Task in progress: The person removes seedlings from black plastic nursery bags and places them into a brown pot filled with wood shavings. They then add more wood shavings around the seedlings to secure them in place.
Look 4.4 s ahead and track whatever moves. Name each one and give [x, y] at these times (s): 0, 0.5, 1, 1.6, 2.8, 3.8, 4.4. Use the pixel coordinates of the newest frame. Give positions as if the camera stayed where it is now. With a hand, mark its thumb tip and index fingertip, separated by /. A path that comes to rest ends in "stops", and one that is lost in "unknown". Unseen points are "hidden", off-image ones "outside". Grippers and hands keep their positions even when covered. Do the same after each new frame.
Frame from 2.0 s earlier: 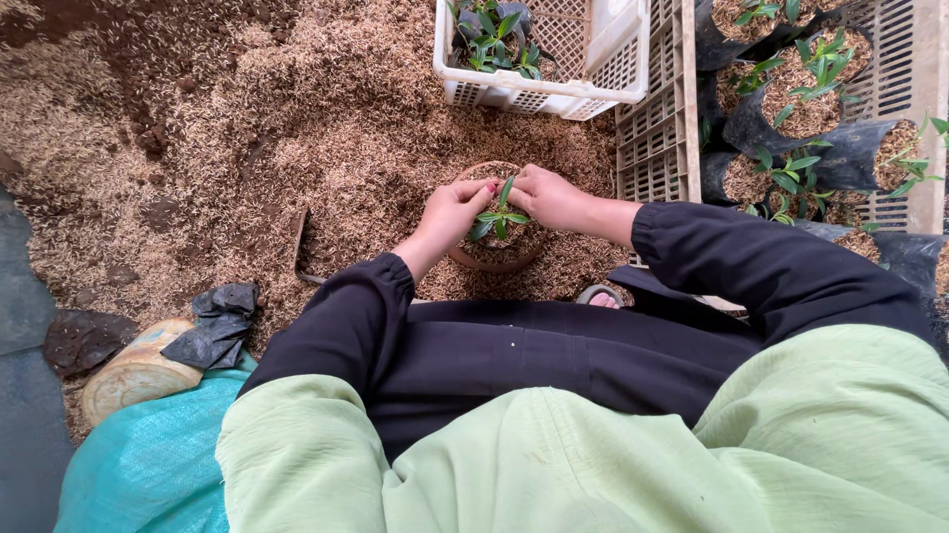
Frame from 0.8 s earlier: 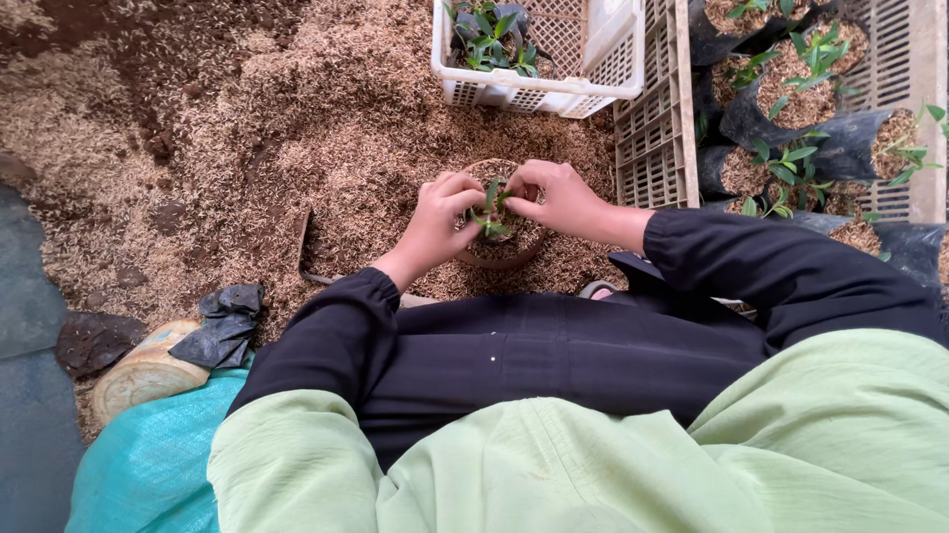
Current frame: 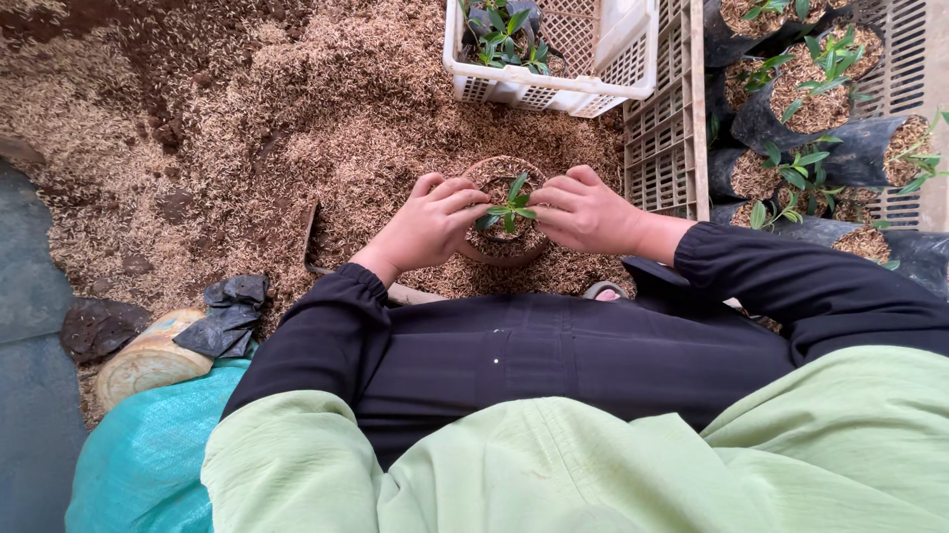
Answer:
left hand: [468, 225]/[488, 206] [479, 226]/[483, 215] [472, 191]/[478, 189] [503, 184]/[505, 172] [484, 190]/[476, 196] [491, 231]/[506, 194] [499, 212]/[506, 197]
right hand: [542, 226]/[527, 210] [547, 225]/[519, 222] [560, 186]/[539, 170] [547, 211]/[534, 197] [513, 198]/[500, 195] [533, 262]/[496, 251] [532, 257]/[506, 244]

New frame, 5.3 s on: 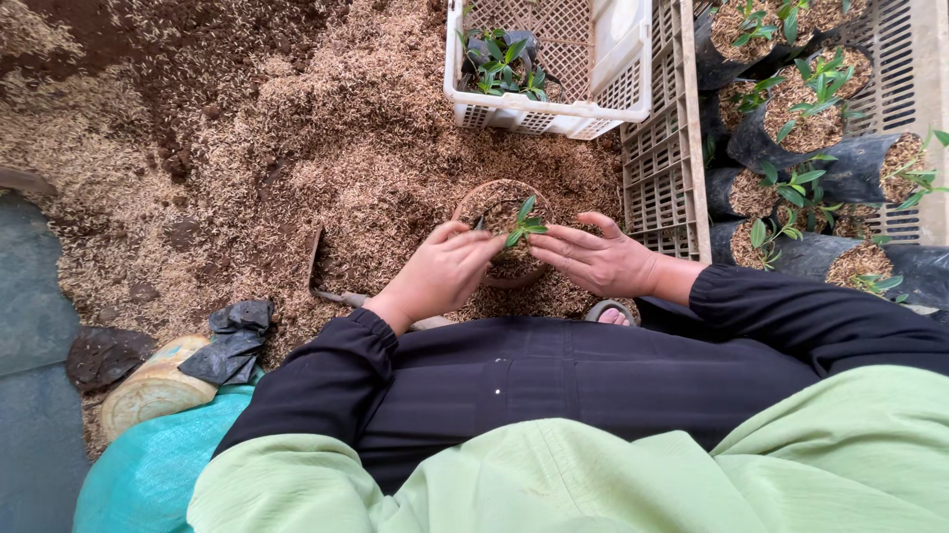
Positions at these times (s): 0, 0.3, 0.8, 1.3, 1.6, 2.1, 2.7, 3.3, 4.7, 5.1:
left hand: [484, 265]/[502, 235] [477, 234]/[494, 204] [496, 207]/[498, 196] [498, 205]/[497, 202] [493, 211]/[498, 200] [485, 270]/[509, 249] [484, 265]/[502, 246] [496, 240]/[494, 213] [500, 257]/[511, 237] [503, 251]/[513, 234]
right hand: [563, 267]/[533, 248] [570, 239]/[537, 220] [535, 203]/[525, 193] [517, 213]/[506, 209] [525, 206]/[515, 196] [551, 256]/[516, 248] [542, 252]/[520, 240] [548, 316]/[541, 290] [537, 205]/[505, 202] [632, 161]/[604, 142]

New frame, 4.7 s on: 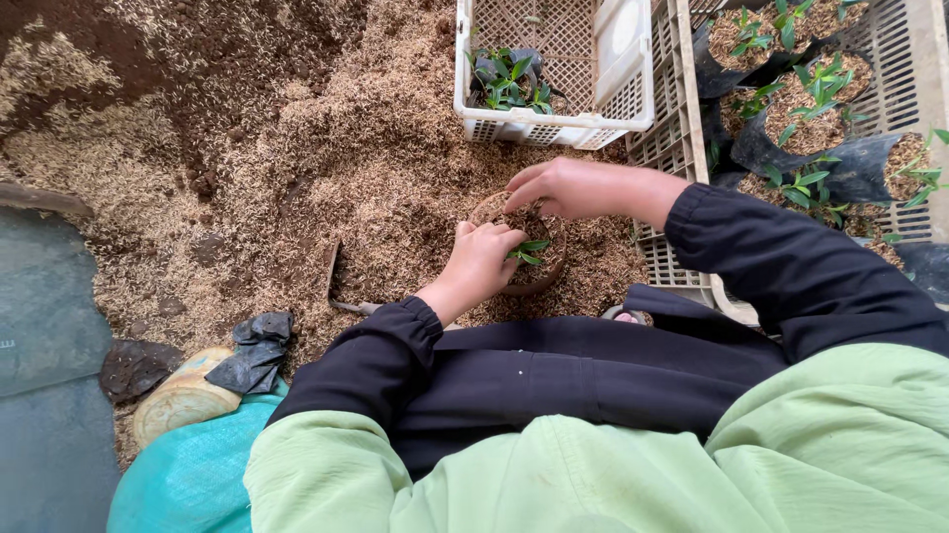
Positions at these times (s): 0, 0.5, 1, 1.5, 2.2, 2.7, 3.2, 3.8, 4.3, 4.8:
left hand: [511, 263]/[522, 243] [514, 257]/[523, 241] [517, 257]/[524, 238] [519, 259]/[528, 238] [514, 261]/[523, 241] [513, 258]/[521, 242] [513, 250]/[517, 226] [491, 288]/[497, 246] [492, 287]/[513, 259] [487, 272]/[508, 255]
right hand: [546, 211]/[515, 209] [637, 168]/[609, 151] [634, 167]/[630, 171] unknown

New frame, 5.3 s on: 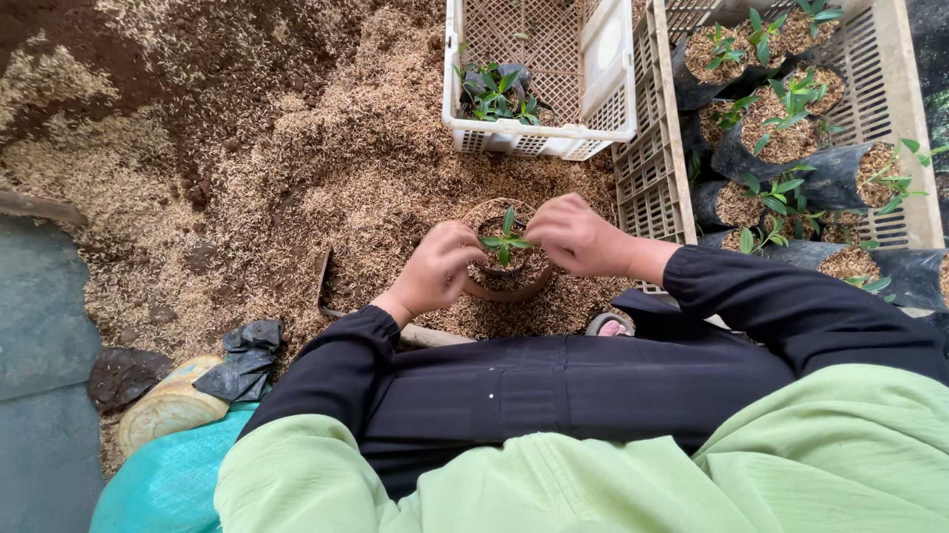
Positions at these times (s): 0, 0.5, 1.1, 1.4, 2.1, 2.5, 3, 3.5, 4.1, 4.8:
left hand: [464, 264]/[480, 255] [497, 222]/[500, 215] [482, 235]/[475, 256] [481, 237]/[470, 253] [490, 255]/[477, 258] [479, 274]/[496, 255] [491, 255]/[490, 256] [485, 274]/[487, 263] stops
right hand: [542, 246]/[526, 241] [521, 233]/[526, 235] [515, 227]/[525, 237] [554, 214]/[549, 223] [555, 298]/[551, 260] [561, 289]/[552, 275] [555, 313]/[543, 301] [521, 279]/[511, 263] [519, 276]/[509, 261] [508, 266]/[511, 268]

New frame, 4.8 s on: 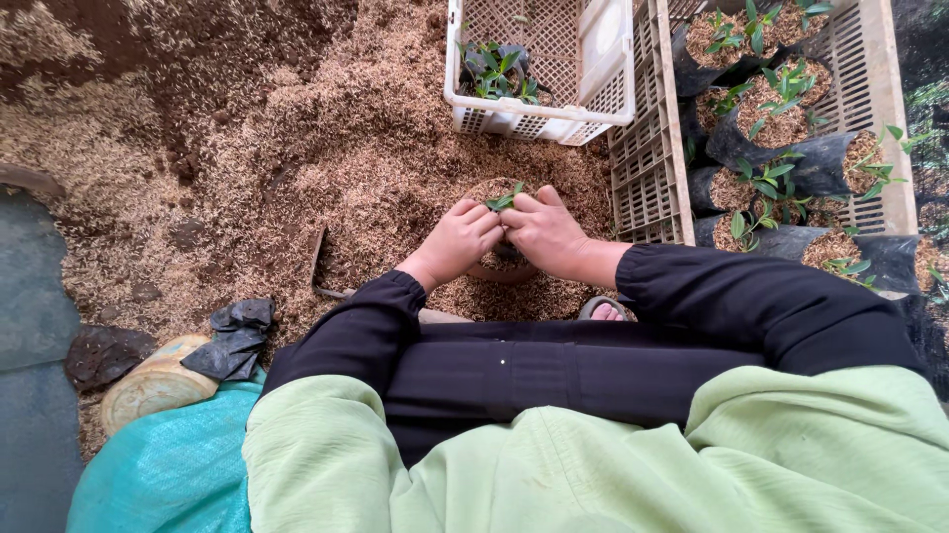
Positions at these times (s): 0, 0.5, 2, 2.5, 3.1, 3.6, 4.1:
left hand: [490, 243]/[494, 233] [485, 243]/[493, 231] [486, 250]/[510, 232] [479, 246]/[498, 231] [479, 219]/[489, 203] [516, 238]/[514, 192] [505, 230]/[508, 210]
right hand: [514, 239]/[516, 240] [537, 231]/[520, 218] [550, 250]/[519, 238] [536, 246]/[512, 233] [553, 207]/[530, 203] [543, 206]/[487, 185] [541, 206]/[534, 198]

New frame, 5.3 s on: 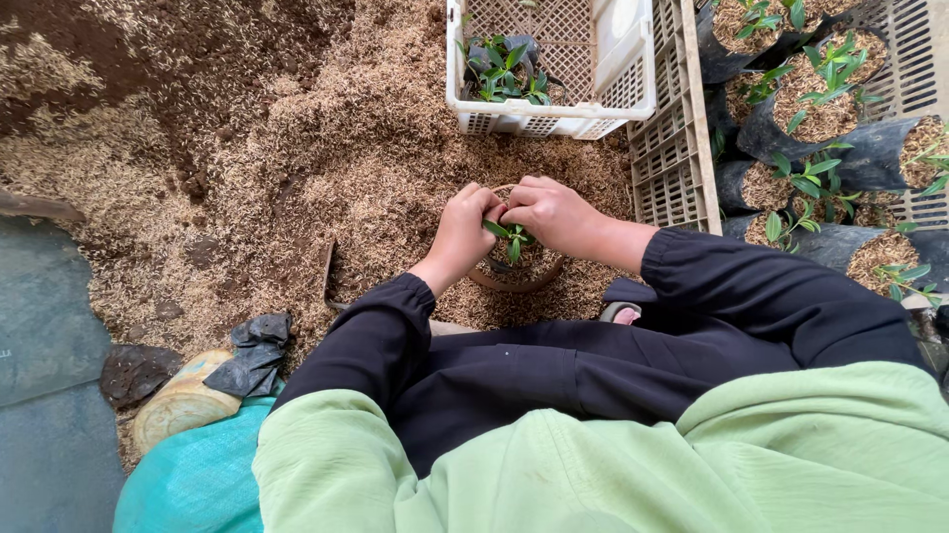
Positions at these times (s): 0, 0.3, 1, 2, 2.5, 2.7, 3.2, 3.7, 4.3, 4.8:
seedling in a black plastic nursery bag: [513, 244] [514, 242] [514, 248] [511, 245] [510, 247] [510, 247] [510, 247] [511, 251] [559, 260] [692, 249]
left hand: [501, 209]/[495, 210] [494, 224]/[501, 208] [500, 288]/[515, 264] [492, 247]/[505, 215] [489, 272]/[500, 249] [497, 284]/[507, 259] [492, 274]/[508, 260] [501, 215]/[504, 204] [550, 220]/[549, 224] [633, 218]/[657, 222]
right hand: [522, 226]/[504, 220] [536, 226]/[513, 218] [550, 278]/[524, 267] [548, 229]/[515, 220] [559, 254]/[525, 245] [555, 262]/[524, 253] [544, 262]/[521, 264] [530, 230]/[526, 219] [578, 230]/[580, 244] [770, 229]/[749, 259]

